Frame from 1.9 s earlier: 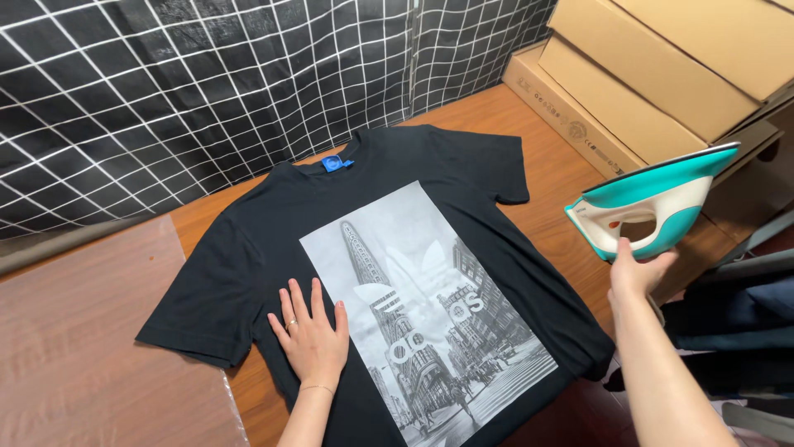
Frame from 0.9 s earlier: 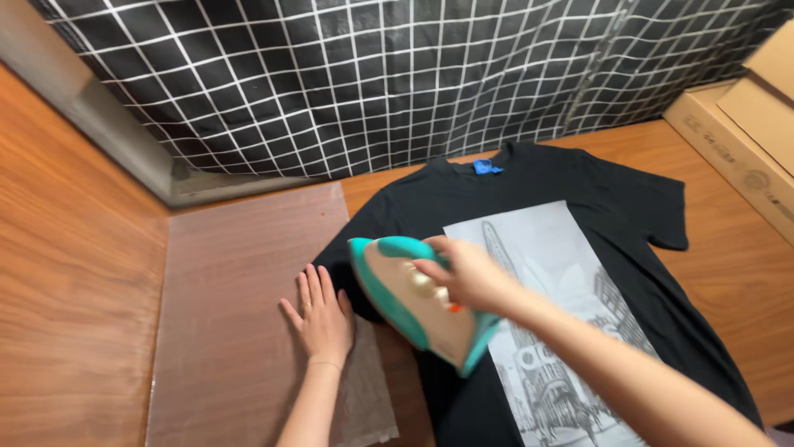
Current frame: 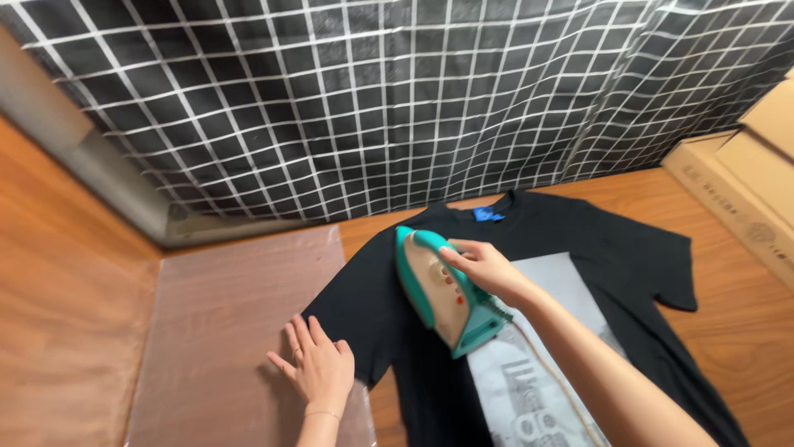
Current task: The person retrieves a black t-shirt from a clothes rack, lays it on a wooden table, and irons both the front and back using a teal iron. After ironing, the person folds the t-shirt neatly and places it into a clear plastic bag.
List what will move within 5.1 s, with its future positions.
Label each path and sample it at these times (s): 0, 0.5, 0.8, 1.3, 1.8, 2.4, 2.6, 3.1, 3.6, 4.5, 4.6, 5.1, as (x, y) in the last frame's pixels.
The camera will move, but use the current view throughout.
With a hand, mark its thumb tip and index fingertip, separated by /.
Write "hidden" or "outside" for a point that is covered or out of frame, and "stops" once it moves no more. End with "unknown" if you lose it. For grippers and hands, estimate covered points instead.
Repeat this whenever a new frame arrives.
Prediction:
teal and white iron: (444, 292) (441, 296) (525, 267) (583, 260) (468, 295) (533, 279) (615, 278) (694, 271) (750, 289) (459, 437) (473, 434) (700, 404)
left hand: (336, 348)/(310, 321) (458, 257)/(432, 264) (552, 247)/(532, 249) (608, 234)/(583, 237) (470, 266)/(455, 271) (564, 245)/(543, 253) (657, 223)/(601, 248) (438, 312)/(418, 285) (436, 310)/(419, 284) (395, 402)/(390, 361) (393, 397)/(388, 362) (391, 393)/(387, 359)
right hand: (440, 250)/(434, 260) (610, 245)/(610, 237) (613, 254)/(609, 239) (600, 254)/(596, 231) (595, 248)/(594, 231) (596, 258)/(574, 252) (615, 269)/(601, 243) (696, 242)/(683, 248) (755, 262)/(764, 279) (459, 426)/(456, 395) (473, 420)/(468, 392) (717, 383)/(709, 368)

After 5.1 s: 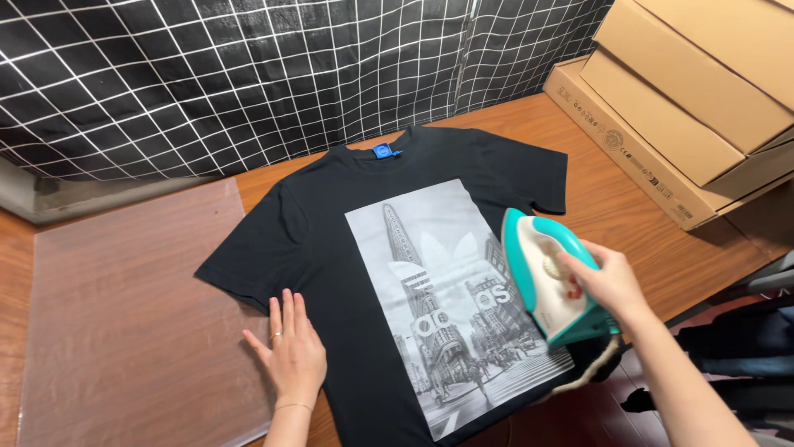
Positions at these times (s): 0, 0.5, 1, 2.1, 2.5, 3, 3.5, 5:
teal and white iron: (552, 276) (611, 283) (589, 321) (524, 359) outside (438, 407) (628, 241) (685, 236)
black printed t-shirt: (434, 279) (434, 279) (434, 279) (427, 275) (437, 269) (465, 295) (465, 295) (445, 269)
left hand: (306, 324)/(297, 294) (317, 327)/(303, 295) (625, 294)/(590, 305) (550, 345)/(532, 347) (389, 417)/(393, 431) (480, 384)/(464, 402) (470, 304)/(444, 288) (363, 310)/(338, 286)
right hand: (561, 256)/(560, 247) (615, 261)/(607, 251) (621, 284)/(585, 298) (599, 283)/(605, 285) (600, 268)/(604, 272) (546, 302)/(519, 318) (626, 255)/(634, 246) (516, 254)/(517, 227)

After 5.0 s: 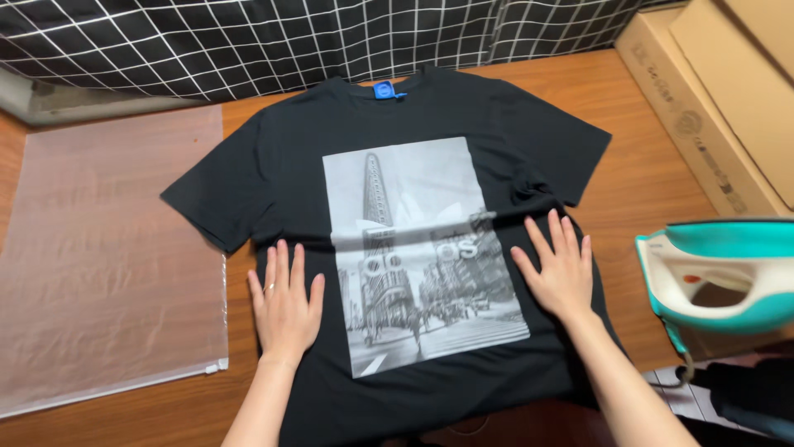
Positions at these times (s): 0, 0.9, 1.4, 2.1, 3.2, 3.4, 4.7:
black printed t-shirt: (416, 255) (424, 204) (424, 225) (419, 221) (417, 254) (419, 232) (419, 232)
left hand: (321, 277)/(300, 247) (315, 293)/(317, 276) (323, 387)/(311, 368) (271, 380)/(276, 380) (258, 379)/(268, 380) (317, 305)/(306, 274) (395, 308)/(369, 267)
right hand: (516, 251)/(527, 220) (601, 254)/(594, 246) (607, 315)/(604, 283) (631, 306)/(646, 297) (585, 307)/(582, 287) (529, 277)/(547, 251) (483, 275)/(498, 247)

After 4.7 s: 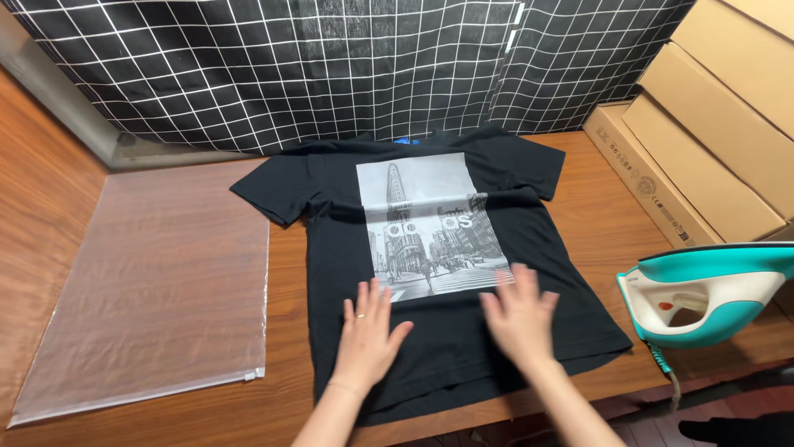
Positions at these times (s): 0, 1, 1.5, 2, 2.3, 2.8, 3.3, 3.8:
teal and white iron: (702, 296) (702, 296) (689, 310) (344, 344) (369, 344) (549, 326) (617, 321) (669, 228)
left hand: (410, 324)/(388, 288) (364, 335)/(342, 300) (323, 337)/(325, 310) (308, 342)/(308, 305) (311, 346)/(314, 308) (309, 343)/(315, 307) (312, 337)/(315, 307) (311, 336)/(316, 308)
right hand: (485, 300)/(497, 275) (633, 333)/(650, 358) (687, 298)/(704, 317) (343, 322)/(362, 304) (370, 323)/(383, 291) (554, 292)/(562, 275) (613, 293)/(647, 312) (680, 249)/(691, 260)

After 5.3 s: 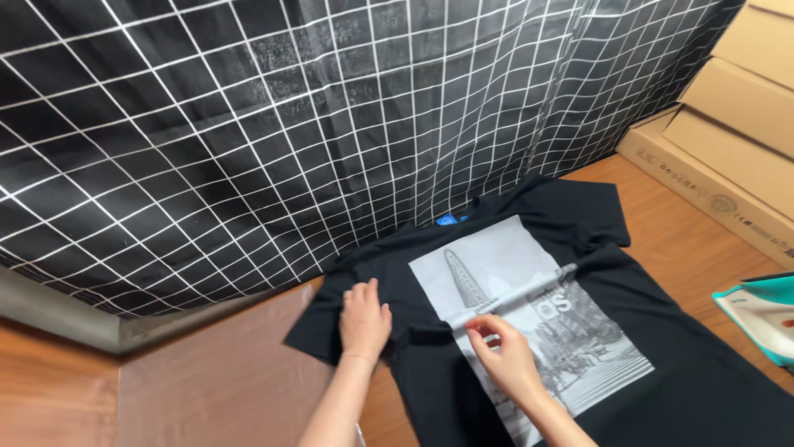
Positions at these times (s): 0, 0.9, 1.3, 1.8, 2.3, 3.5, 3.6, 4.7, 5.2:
black printed t-shirt: (533, 317) (580, 363) (578, 397) (602, 430) outside outside outside (481, 382) (457, 329)
left hand: (386, 308)/(374, 281) (382, 335)/(393, 300) (422, 364)/(446, 350) outside outside outside outside (355, 378)/(353, 381) (340, 290)/(333, 296)
right hand: (471, 333)/(464, 329) (472, 390)/(467, 387) outside outside outside outside outside (552, 270)/(557, 270) (509, 210)/(515, 209)

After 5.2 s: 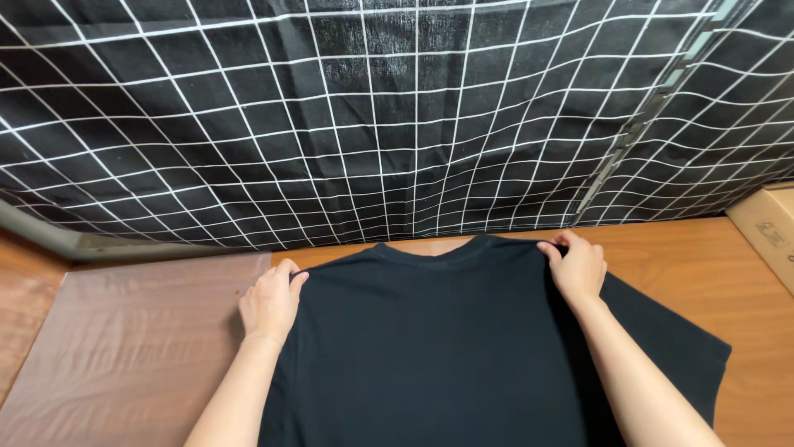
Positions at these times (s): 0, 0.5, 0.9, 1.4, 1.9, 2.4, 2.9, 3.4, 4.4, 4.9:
black printed t-shirt: (440, 354) (443, 353) (458, 366) (464, 376) (468, 409) stops
left hand: (303, 276)/(294, 280) (262, 353)/(232, 357) (179, 332)/(180, 322) (200, 369)/(179, 376) (353, 384)/(321, 346) (385, 397)/(353, 357) outside outside outside (238, 409)/(218, 371)
right hand: (543, 244)/(551, 245) (639, 321)/(660, 309) (690, 287)/(696, 268) (649, 330)/(666, 309) (577, 361)/(597, 328) (566, 373)/(590, 338) outside outside outside outside

